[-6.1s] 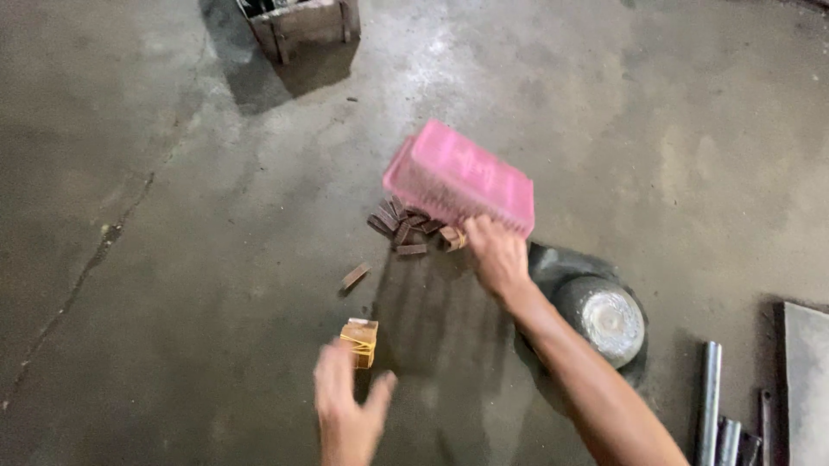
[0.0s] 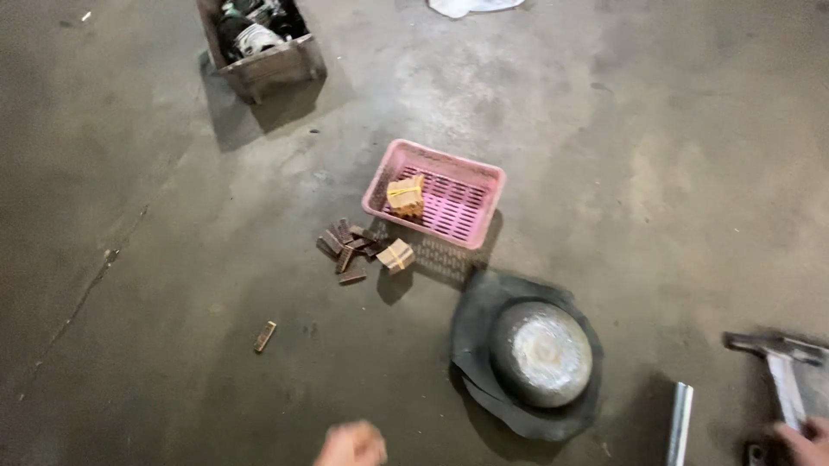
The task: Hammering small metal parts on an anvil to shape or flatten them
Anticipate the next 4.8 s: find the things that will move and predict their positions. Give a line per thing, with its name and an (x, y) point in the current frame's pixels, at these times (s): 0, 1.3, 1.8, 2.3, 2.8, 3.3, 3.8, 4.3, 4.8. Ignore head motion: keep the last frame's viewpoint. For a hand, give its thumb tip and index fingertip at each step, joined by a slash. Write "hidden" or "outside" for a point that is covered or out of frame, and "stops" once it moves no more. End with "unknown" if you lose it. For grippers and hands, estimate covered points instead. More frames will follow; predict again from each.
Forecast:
bundle of brown metal plates: (395, 256) (385, 315) (383, 333) (390, 337) (378, 326) (366, 322) (332, 296) (377, 309) (326, 265)
steel hammer: (781, 369) (623, 303) stops
yellow rubber band: (398, 258) (402, 319) (385, 338) (396, 341) (387, 357) (389, 353) (347, 321) (373, 344) (401, 368)
left hand: (362, 452)/(359, 452) (387, 327)/(398, 294) (376, 314)/(396, 311) (396, 320)/(404, 322) (375, 302)/(384, 304) (360, 301)/(367, 297) (334, 279)/(332, 274) (370, 290)/(381, 280) (339, 266)/(325, 255)
right hand: (761, 411)/(783, 404) (404, 323)/(411, 283) (384, 346)/(387, 337) (391, 352)/(395, 333) (381, 376)/(367, 358) (391, 370)/(393, 364) (446, 326)/(445, 324) (393, 338)/(400, 318) (394, 436)/(392, 435)

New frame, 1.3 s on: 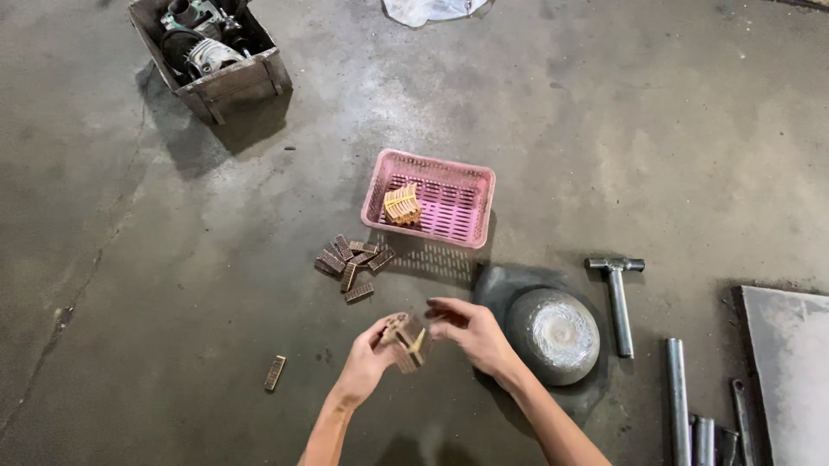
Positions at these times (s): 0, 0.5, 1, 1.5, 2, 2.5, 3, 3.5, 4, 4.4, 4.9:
bundle of brown metal plates: (403, 342) (402, 359) (407, 361) (394, 353) (375, 350) (334, 329) (389, 335) (322, 299) (345, 294) hidden hidden
pile of loose ribbed metal plates: (354, 263) (354, 263) (354, 263) (354, 263) (354, 263) (354, 263) (354, 263) (354, 263) (354, 263) (368, 263) (365, 290)
yellow rubber band: (417, 342) (400, 363) (408, 363) (402, 381) (401, 377) (347, 351) (379, 370) (410, 389) (442, 408) (576, 214) (563, 155)
left hand: (411, 353)/(410, 317) (391, 341)/(406, 334) (408, 343)/(416, 343) (382, 328)/(392, 329) (367, 330)/(372, 324) (335, 312)/(331, 307) (381, 318)/(388, 306) (337, 298)/(320, 288) (381, 330)/(391, 314) (363, 281)/(355, 271) (382, 290)/(371, 268)
right hand: (428, 346)/(425, 304) (409, 373)/(410, 363) (413, 377)/(414, 357) (413, 405)/(396, 390) (422, 397)/(423, 390) (468, 341)/(468, 339) (411, 363)/(412, 340) (427, 461)/(424, 461) (447, 412)/(442, 404) (588, 257)/(601, 247) (510, 316)/(524, 293)

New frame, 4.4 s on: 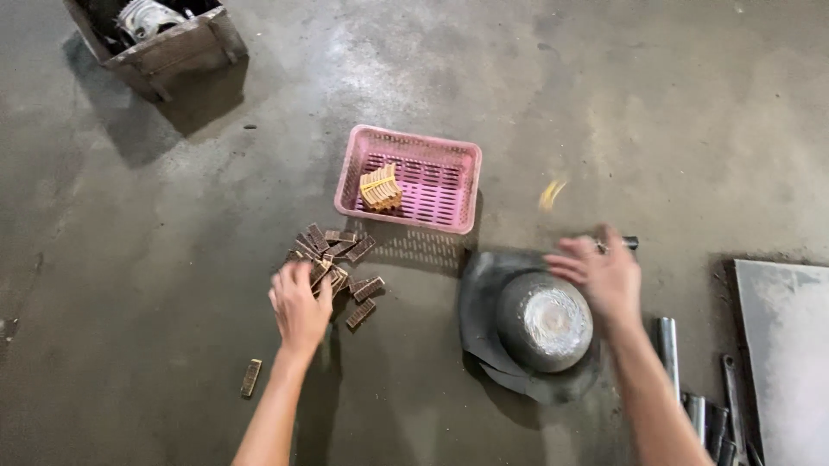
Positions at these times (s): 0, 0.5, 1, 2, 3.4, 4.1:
pile of loose ribbed metal plates: (330, 263) (329, 291) (328, 304) stops
steel hammer: (614, 256) (614, 256) (599, 278) (623, 327) (583, 356) (570, 349)
yellow rubber band: (552, 193) (538, 131) stops
small ribbed metal plate: (250, 378) (250, 378) (248, 380) (535, 327) (532, 332) (523, 330)
left hand: (328, 278)/(318, 268) (349, 288)/(335, 264) (253, 381)/(248, 374) (521, 342)/(519, 321) (522, 338)/(522, 330) (517, 342)/(513, 336)
right hand: (570, 248)/(582, 236) (488, 310)/(501, 284) (582, 264)/(587, 253) (616, 358)/(621, 342) (575, 375)/(586, 344) (574, 373)/(579, 339)

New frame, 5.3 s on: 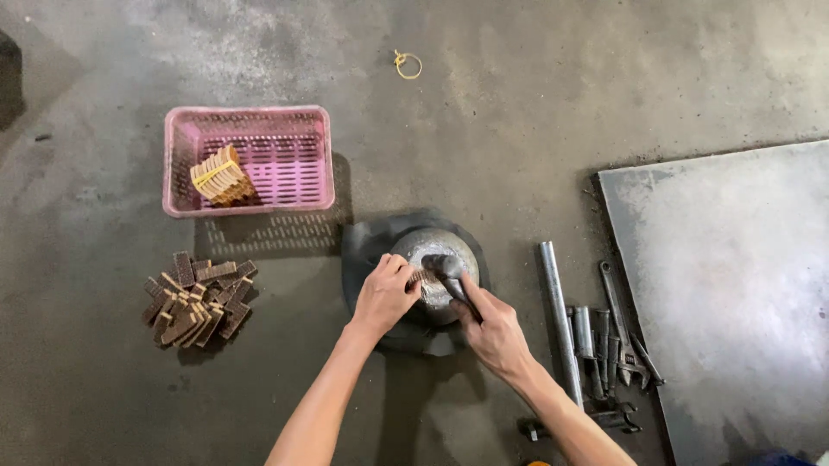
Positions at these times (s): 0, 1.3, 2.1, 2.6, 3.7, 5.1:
small ribbed metal plate: (417, 278) (251, 179) stops
left hand: (417, 282)/(411, 276) (245, 297)/(228, 289) (409, 289)/(410, 276) (414, 288)/(410, 279) (421, 291)/(416, 279) (242, 289)/(229, 269)
right hand: (457, 306)/(456, 272) (457, 312)/(464, 281) (454, 321)/(460, 286) (457, 315)/(462, 280) (464, 313)/(466, 280) (457, 324)/(461, 289)

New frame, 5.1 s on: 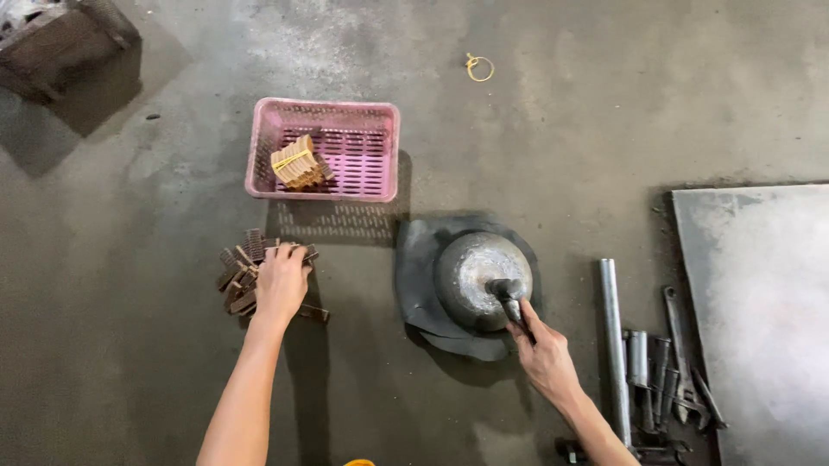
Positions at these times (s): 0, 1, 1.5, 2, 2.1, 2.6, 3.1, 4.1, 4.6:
steel hammer: (512, 304) (535, 298) (507, 290) (519, 287) (525, 294) (511, 290) (526, 292) (516, 293) (508, 302)
small ribbed metal plate: hidden (479, 280) (473, 281) (478, 281) (478, 279) (476, 289) (481, 281) (456, 261) (336, 158)
small ribbed metal plate: hidden (314, 280) (314, 280) (314, 280) (314, 280) (314, 280) (314, 280) (314, 280) (381, 281)
left hand: (309, 272)/(300, 252) (476, 291)/(472, 274) (472, 287)/(469, 279) (468, 290)/(465, 281) (468, 291)/(463, 282) (472, 302)/(466, 291) (470, 291)/(472, 278) (453, 269)/(448, 259) (295, 273)/(305, 259)
right hand: (512, 332)/(520, 298) (534, 322)/(542, 293) (516, 315)/(519, 282) (520, 313)/(527, 280) (516, 313)/(526, 282) (517, 313)/(518, 282) (529, 315)/(535, 285) (517, 321)/(522, 289) (514, 332)/(518, 296)

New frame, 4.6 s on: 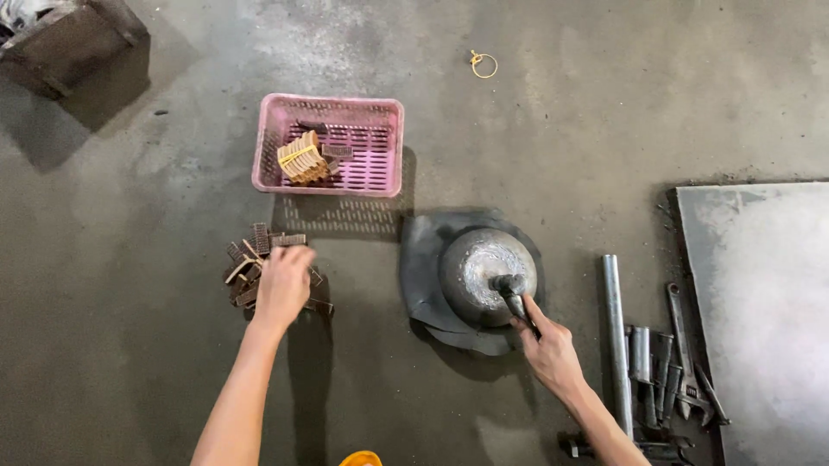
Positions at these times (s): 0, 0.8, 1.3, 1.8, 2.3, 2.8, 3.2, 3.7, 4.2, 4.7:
steel hammer: (513, 299) (532, 295) (524, 288) (516, 288) (546, 293) (519, 293) (516, 291) (525, 302) (535, 297) (540, 298)
small ribbed metal plate: (388, 276) (486, 279) (484, 280) (482, 276) (492, 280) (482, 279) (483, 279) (362, 171) (343, 153) (343, 153)
small ribbed metal plate: (319, 307) (319, 307) (319, 307) (319, 307) (319, 307) (319, 307) (319, 307) (319, 307) (397, 277) (492, 280)
left hand: (301, 266)/(311, 252) (479, 286)/(480, 274) (477, 285)/(475, 280) (475, 284)/(469, 280) (481, 287)/(492, 284) (484, 285)/(480, 279) (480, 284)/(475, 281) (327, 204)/(313, 190) (392, 289)/(398, 281) (483, 291)/(481, 278)
right hand: (518, 329)/(523, 293) (534, 323)/(543, 289) (523, 314)/(531, 281) (524, 309)/(532, 278) (544, 318)/(554, 289) (524, 316)/(531, 283) (524, 315)/(532, 282) (525, 331)/(532, 299) (537, 320)/(542, 298) (539, 323)/(547, 291)

